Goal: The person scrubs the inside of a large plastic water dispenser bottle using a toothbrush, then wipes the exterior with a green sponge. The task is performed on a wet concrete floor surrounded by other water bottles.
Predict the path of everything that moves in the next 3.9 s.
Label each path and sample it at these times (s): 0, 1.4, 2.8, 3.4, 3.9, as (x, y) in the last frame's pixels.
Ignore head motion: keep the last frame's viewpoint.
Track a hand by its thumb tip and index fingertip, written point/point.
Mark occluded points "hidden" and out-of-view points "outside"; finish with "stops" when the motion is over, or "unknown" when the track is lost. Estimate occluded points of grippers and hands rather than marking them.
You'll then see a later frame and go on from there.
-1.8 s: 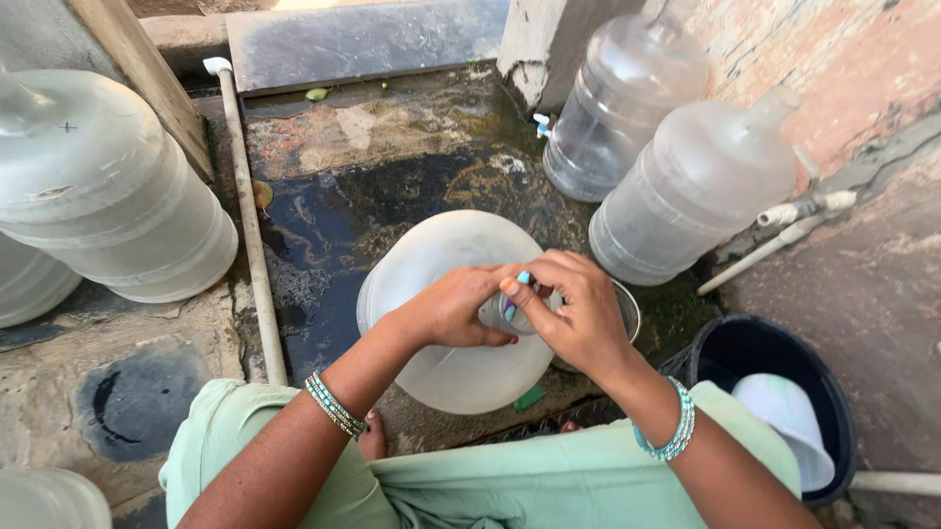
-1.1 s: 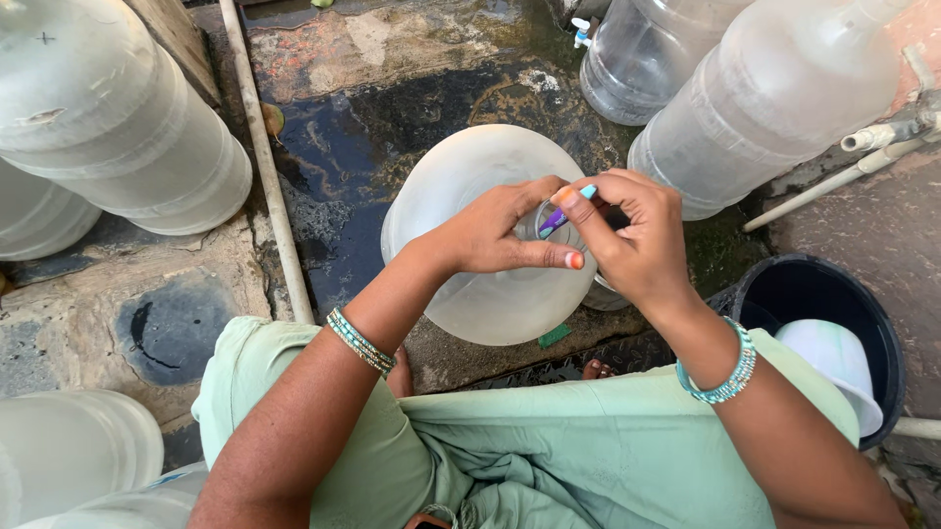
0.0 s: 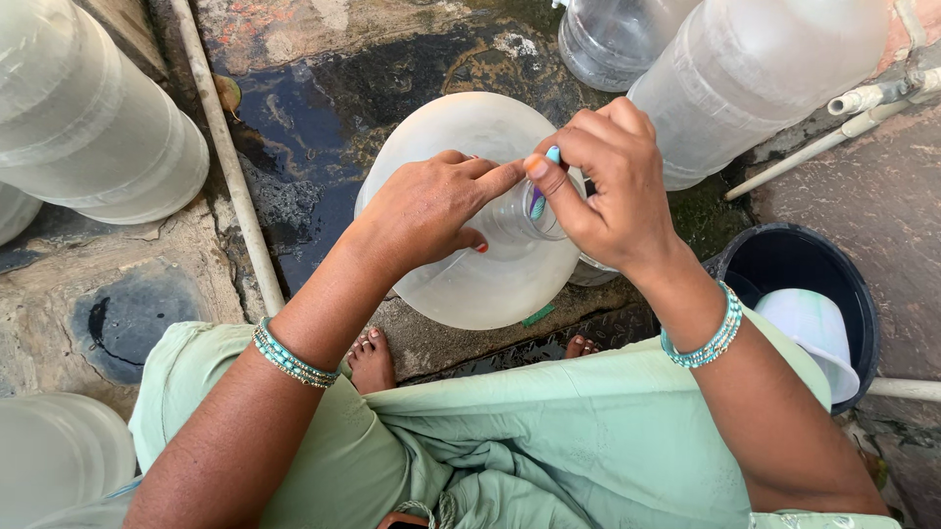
large translucent water bottle: (470, 210) (359, 250) (347, 256) (330, 268) (319, 269)
purple and teal toothbrush: (541, 191) (446, 197) (389, 239) (373, 253) (367, 263)
left hand: (479, 247)/(528, 158) (385, 275)/(414, 188) (427, 268)/(406, 177) (404, 322)/(416, 228) (382, 323)/(401, 238)
right hand: (527, 163)/(540, 170) (473, 130)/(474, 172) (382, 222)/(395, 225) (376, 227)/(380, 229) (364, 240)/(375, 241)

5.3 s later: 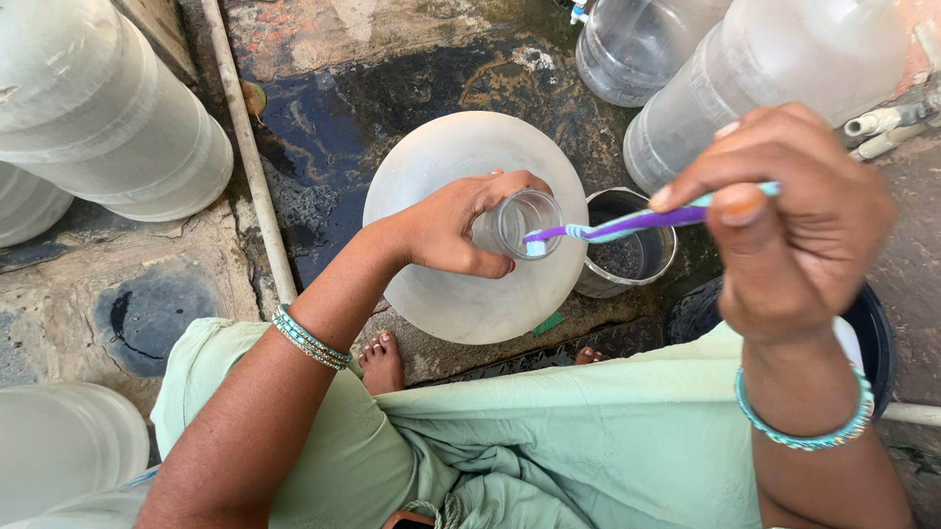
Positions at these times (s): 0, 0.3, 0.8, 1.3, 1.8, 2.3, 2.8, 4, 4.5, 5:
purple and teal toothbrush: (640, 222) (535, 200) (530, 203) (540, 195) (541, 202) (554, 204) (562, 200) (634, 155) (601, 166) (574, 190)
left hand: (503, 269)/(548, 204) (497, 252)/(522, 166) (442, 206)/(444, 107) (484, 263)/(497, 166) (505, 266)/(522, 168) (511, 272)/(520, 176) (510, 283)/(532, 166) (566, 229)/(538, 146) (534, 211)/(542, 163) (536, 226)/(539, 168)
right hand: (713, 190)/(669, 201) (546, 178)/(542, 183) (534, 188)/(534, 194) (553, 170)/(542, 179) (548, 171)/(546, 184) (567, 171)/(559, 194) (581, 158)/(578, 163) (696, 98)/(694, 144) (632, 118)/(632, 144) (596, 162)/(592, 171)

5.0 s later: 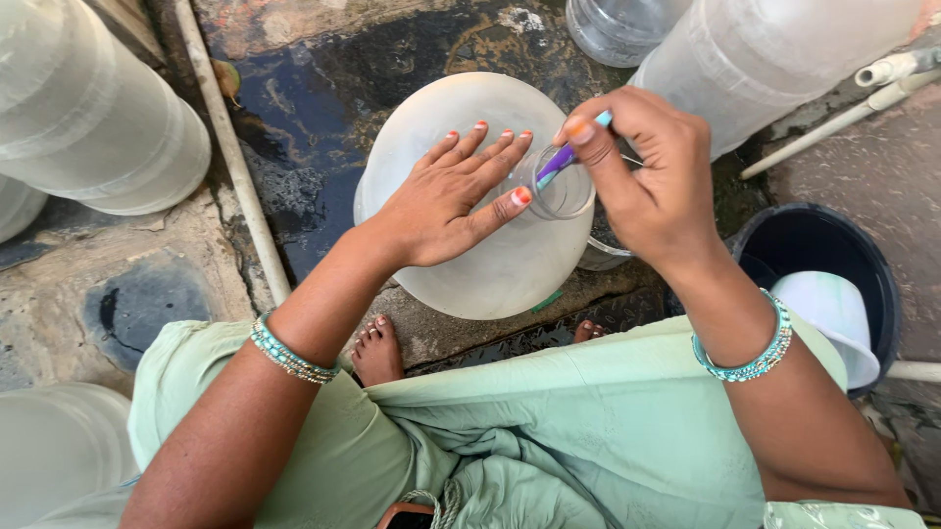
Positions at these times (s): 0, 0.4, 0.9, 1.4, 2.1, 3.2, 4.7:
purple and teal toothbrush: (560, 159) (578, 175) (565, 205) (610, 192) (550, 194) (542, 191) (530, 195)
left hand: (522, 200)/(524, 136) (509, 207)/(522, 143) (498, 228)/(515, 166) (501, 242)/(504, 143) (519, 265)/(528, 155) (518, 242)/(531, 161) (496, 240)/(500, 160)
right hand: (583, 125)/(580, 136) (619, 124)/(592, 142) (607, 151)/(587, 176) (665, 156)/(631, 180) (566, 147)/(565, 173) (540, 179)/(541, 172) (541, 187)/(530, 182)

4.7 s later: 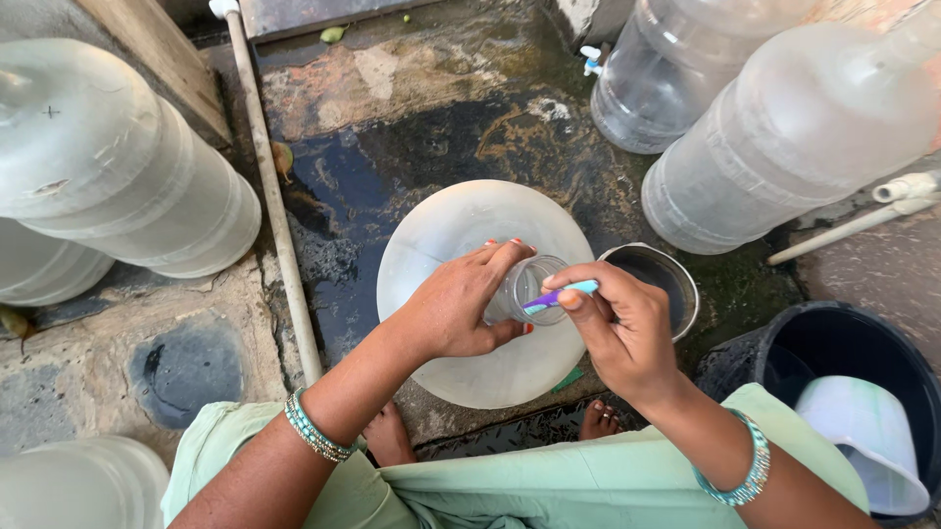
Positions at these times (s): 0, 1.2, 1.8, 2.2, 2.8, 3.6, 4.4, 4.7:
purple and teal toothbrush: (553, 297) (565, 297) (584, 296) (606, 320) (591, 292) (682, 363) (590, 338) (569, 329)
left hand: (521, 330)/(527, 255) (528, 342)/(533, 265) (534, 342)/(546, 278) (552, 355)/(566, 285) (563, 353)/(575, 275) (548, 352)/(562, 283) (542, 348)/(571, 288) (537, 345)/(569, 288)
right hand: (563, 293)/(554, 283) (593, 283)/(576, 279) (640, 268)/(605, 270) (655, 308)/(627, 304) (626, 262)/(605, 280) (748, 381)/(710, 382) (620, 334)/(604, 332) (587, 324)/(580, 326)

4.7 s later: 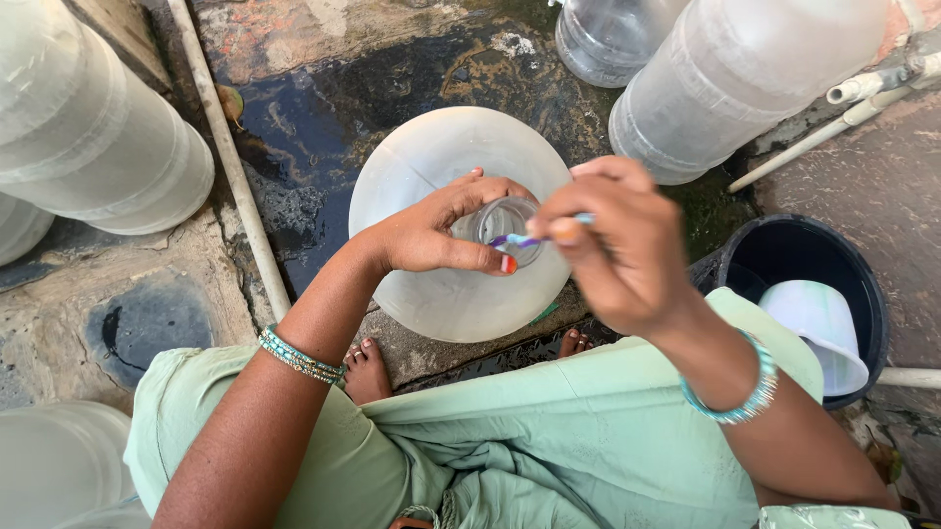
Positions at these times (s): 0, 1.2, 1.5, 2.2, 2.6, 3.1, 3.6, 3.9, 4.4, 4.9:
purple and teal toothbrush: (535, 235) (526, 214) (523, 205) (541, 204) (562, 207) (605, 205) (630, 222) (528, 214) (545, 215) (545, 189)
left hand: (505, 270)/(535, 213) (519, 248)/(529, 169) (539, 257)/(532, 167) (557, 251)/(554, 188) (548, 243)/(545, 179) (546, 247)/(541, 184) (545, 239)/(533, 173) (550, 255)/(545, 194) (537, 232)/(531, 167) (529, 227)/(522, 168)
right hand: (553, 224)/(547, 235) (524, 199)/(525, 203) (524, 188)/(522, 192) (552, 172)/(545, 183) (589, 188)/(571, 196) (676, 168)/(629, 184) (704, 213)/(647, 211) (525, 202)/(526, 207) (563, 208)/(549, 210) (573, 160)/(553, 165)

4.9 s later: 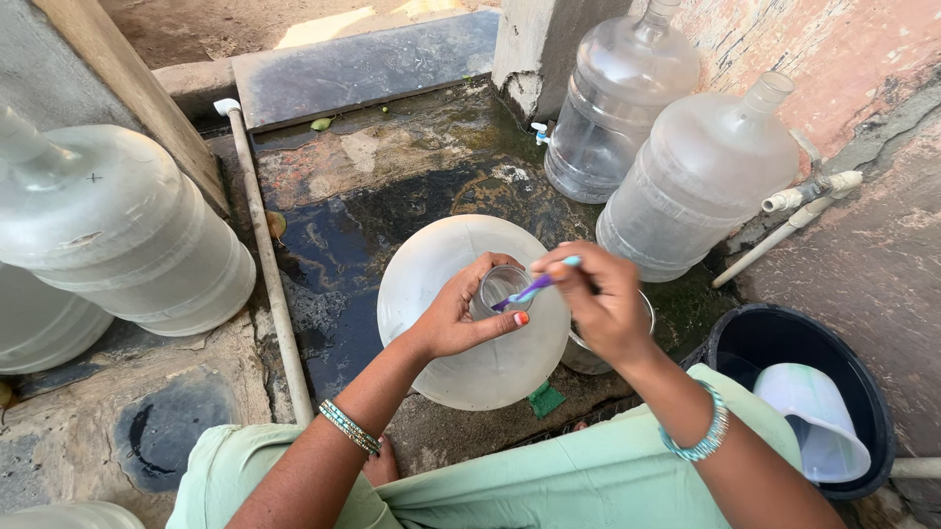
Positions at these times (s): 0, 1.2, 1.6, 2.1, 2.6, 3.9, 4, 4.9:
purple and teal toothbrush: (534, 287) (553, 313) (526, 318) (530, 314) (556, 318) (550, 316) (531, 318) (537, 278)
left hand: (526, 320)/(517, 272) (544, 357)/(543, 301) (544, 358)/(540, 308) (540, 351)/(537, 306) (530, 346)/(538, 297) (535, 346)/(541, 298) (540, 348)/(534, 309) (517, 317)/(514, 244)
right hand: (552, 264)/(539, 268) (589, 287)/(568, 301) (524, 303)/(520, 311) (538, 296)/(536, 310) (593, 302)/(577, 316) (582, 299)/(565, 314) (546, 298)/(544, 314) (543, 267)/(540, 283)

